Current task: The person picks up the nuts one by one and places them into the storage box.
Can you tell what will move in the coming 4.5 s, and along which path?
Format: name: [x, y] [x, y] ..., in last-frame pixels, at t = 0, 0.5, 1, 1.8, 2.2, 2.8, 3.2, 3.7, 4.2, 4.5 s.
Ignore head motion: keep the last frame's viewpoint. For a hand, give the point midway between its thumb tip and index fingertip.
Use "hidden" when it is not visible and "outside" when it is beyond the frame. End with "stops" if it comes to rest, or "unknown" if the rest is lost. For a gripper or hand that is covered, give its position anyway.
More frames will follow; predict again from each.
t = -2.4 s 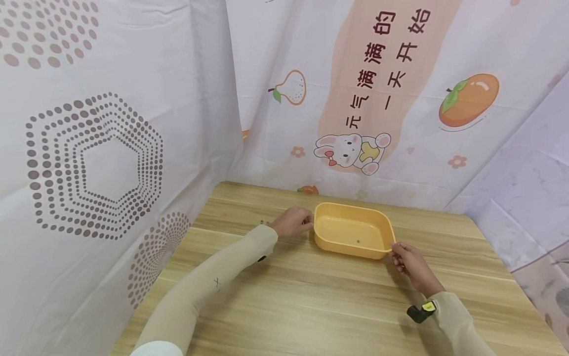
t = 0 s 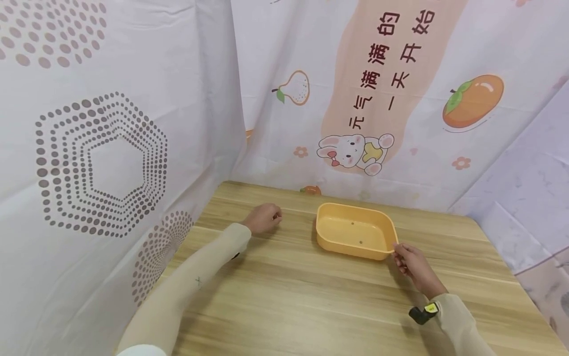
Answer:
left hand: [279, 221] [263, 221] [257, 223] [252, 222] [259, 224] [261, 225] [257, 230] stops

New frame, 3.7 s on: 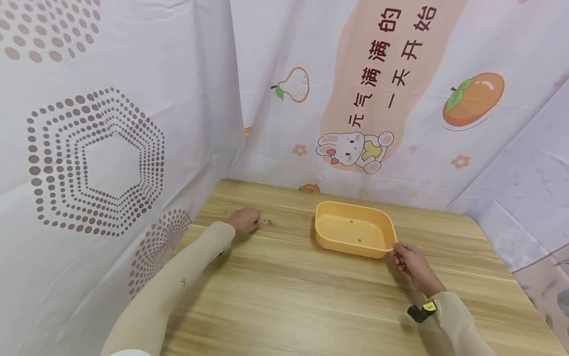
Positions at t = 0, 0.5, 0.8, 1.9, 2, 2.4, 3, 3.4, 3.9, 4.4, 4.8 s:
small metal nut: [260, 222] [259, 222] [259, 222] [267, 217] [269, 217] [273, 216] [279, 213] [282, 214] [286, 214] [292, 214] [299, 214]
left hand: [256, 228] [255, 227] [254, 226] [264, 222] [266, 222] [270, 220] [276, 217] [279, 217] [283, 217] [290, 217] [296, 216]

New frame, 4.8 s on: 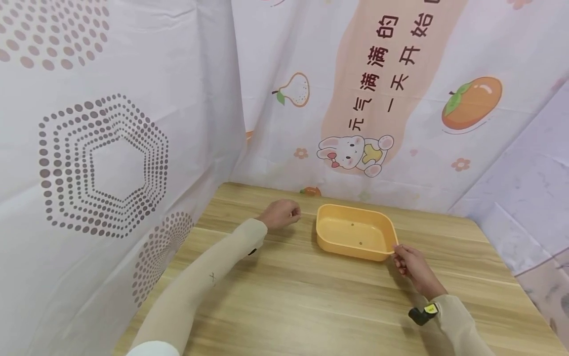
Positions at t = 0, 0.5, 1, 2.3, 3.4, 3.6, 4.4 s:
small metal nut: [300, 217] [306, 217] [314, 217] [324, 235] hidden hidden hidden
left hand: [297, 219] [304, 220] [312, 220] [320, 227] [294, 221] [287, 221] [266, 225]

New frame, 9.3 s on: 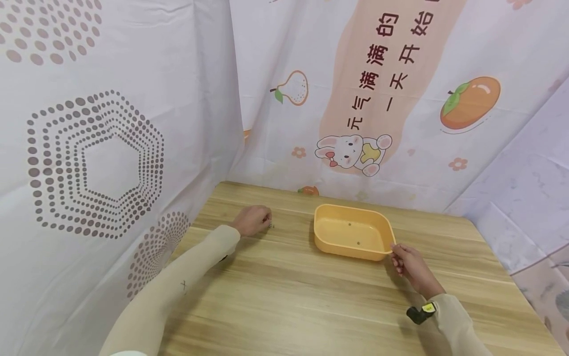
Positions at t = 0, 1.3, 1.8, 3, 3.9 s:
small metal nut: [270, 219] [281, 217] [287, 218] [301, 218] [314, 218]
left hand: [267, 223] [278, 221] [284, 221] [298, 221] [312, 221]

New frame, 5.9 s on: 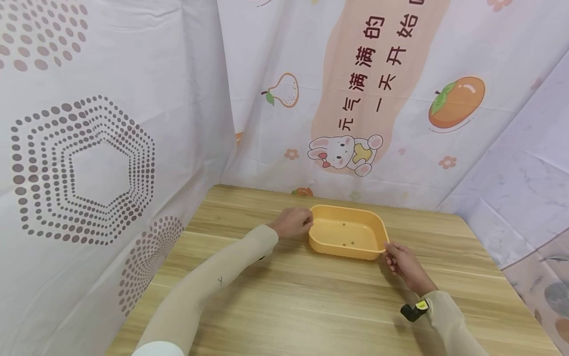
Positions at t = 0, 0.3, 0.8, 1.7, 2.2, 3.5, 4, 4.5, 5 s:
left hand: [310, 226] [303, 224] [292, 224] [270, 227] [263, 230] [258, 231] [255, 231] stops

